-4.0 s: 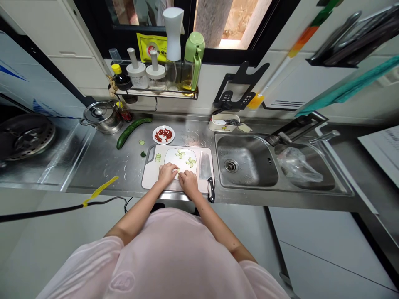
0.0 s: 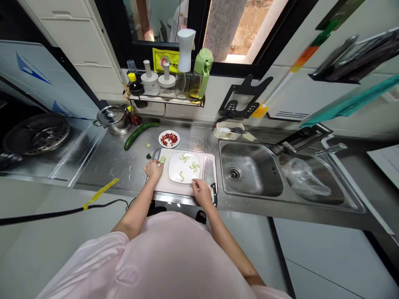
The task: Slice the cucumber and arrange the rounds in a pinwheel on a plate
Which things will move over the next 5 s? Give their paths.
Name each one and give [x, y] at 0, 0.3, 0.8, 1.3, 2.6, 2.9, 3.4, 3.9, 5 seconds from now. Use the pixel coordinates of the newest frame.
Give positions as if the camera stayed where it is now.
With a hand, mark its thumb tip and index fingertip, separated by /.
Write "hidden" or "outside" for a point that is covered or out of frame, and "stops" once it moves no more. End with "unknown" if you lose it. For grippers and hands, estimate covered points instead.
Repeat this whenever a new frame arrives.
thin cucumber slice: [162, 162] [163, 162] [171, 166] [184, 172] [183, 158] [183, 157] [182, 157] [183, 165] [182, 174]
right hand: [194, 183]/[192, 181] [194, 183]/[192, 181] [194, 180]/[192, 178] [186, 173]/[184, 174] [187, 160]/[184, 161] [187, 161]/[186, 162] [186, 161]/[186, 162] [186, 168]/[185, 168] [186, 175]/[184, 176]

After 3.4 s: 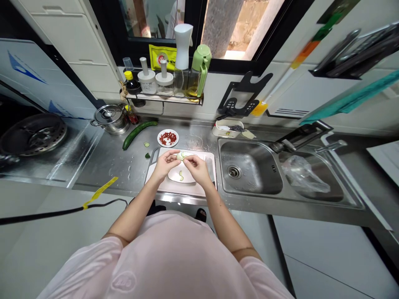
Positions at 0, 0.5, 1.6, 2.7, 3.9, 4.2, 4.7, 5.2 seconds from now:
thin cucumber slice: [181, 156] [181, 165] [181, 173] stops
left hand: [181, 161]/[180, 152] [181, 169]/[179, 165] [179, 176]/[179, 175] [178, 179]/[182, 178] [178, 177]/[182, 177] [178, 178]/[182, 178] [176, 177]/[182, 173] [157, 167]/[159, 163]
right hand: [185, 160]/[184, 161] [185, 167]/[184, 168] [185, 174]/[183, 175] [185, 174]/[184, 174] [187, 174]/[186, 175] [187, 174]/[186, 175] [188, 173]/[186, 171] [204, 173]/[202, 171]

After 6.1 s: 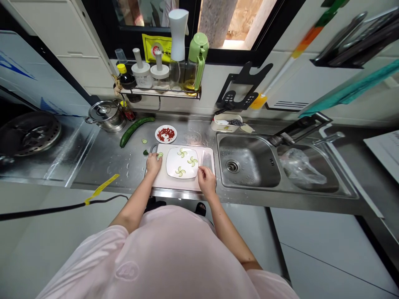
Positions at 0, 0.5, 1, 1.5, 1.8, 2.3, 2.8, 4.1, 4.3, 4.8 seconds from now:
thin cucumber slice: [160, 155] [160, 155] [166, 154] [176, 155] [177, 156] [180, 155] [177, 160] [174, 156] stops
left hand: [160, 157]/[159, 155] [160, 157]/[160, 155] [166, 155]/[165, 152] [175, 156]/[172, 149] [178, 157]/[174, 150] [172, 156]/[177, 164] [174, 158]/[177, 164] [173, 158]/[172, 153] [174, 158]/[172, 154] [172, 160]/[172, 157]
right hand: [200, 171]/[198, 168] [199, 171]/[197, 168] [198, 167]/[195, 165] [187, 155]/[184, 152] [180, 156]/[177, 155] [184, 154]/[181, 156] [180, 161]/[176, 161] [177, 160]/[176, 163] [177, 160]/[176, 162] [174, 162]/[174, 163]

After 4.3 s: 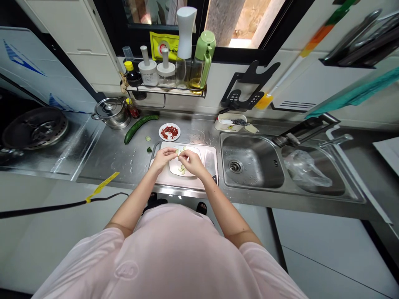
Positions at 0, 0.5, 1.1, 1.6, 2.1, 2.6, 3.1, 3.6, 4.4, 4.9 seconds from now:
left hand: [178, 156]/[176, 151] [176, 158]/[175, 155] [174, 157]/[174, 154] [173, 157]/[174, 155] [173, 157]/[174, 155] [173, 156]/[174, 154] [173, 156]/[174, 155] [173, 156]/[174, 155] [172, 156]/[174, 153] [160, 160]/[161, 157]
right hand: [180, 158]/[180, 159] [178, 160]/[177, 161] [177, 159]/[177, 160] [177, 159]/[177, 159] [177, 159]/[176, 159] [176, 159]/[176, 159] [176, 159]/[176, 159] [176, 159]/[175, 158] [178, 160]/[177, 157] [199, 165]/[197, 163]

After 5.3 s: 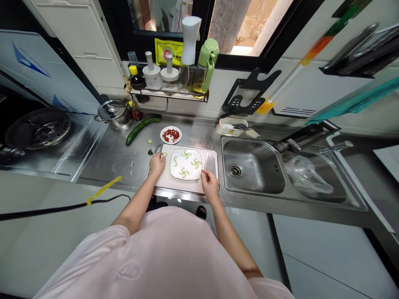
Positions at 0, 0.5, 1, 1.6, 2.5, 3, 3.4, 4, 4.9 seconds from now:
thin cucumber slice: [165, 154] [165, 154] [165, 154] [178, 162] [183, 162] [181, 164] stops
left hand: [163, 157]/[163, 153] [165, 155]/[163, 153] [165, 155]/[164, 153] [177, 162]/[175, 160] [182, 163]/[180, 160] [178, 161]/[183, 175] [179, 163]/[181, 166] [179, 167]/[175, 164] [180, 166]/[177, 160]
right hand: [204, 174]/[201, 172] [204, 176]/[201, 174] [202, 177]/[200, 175] [196, 168]/[194, 165] [186, 161]/[185, 163] [185, 161]/[184, 163] [184, 164]/[182, 166] stops

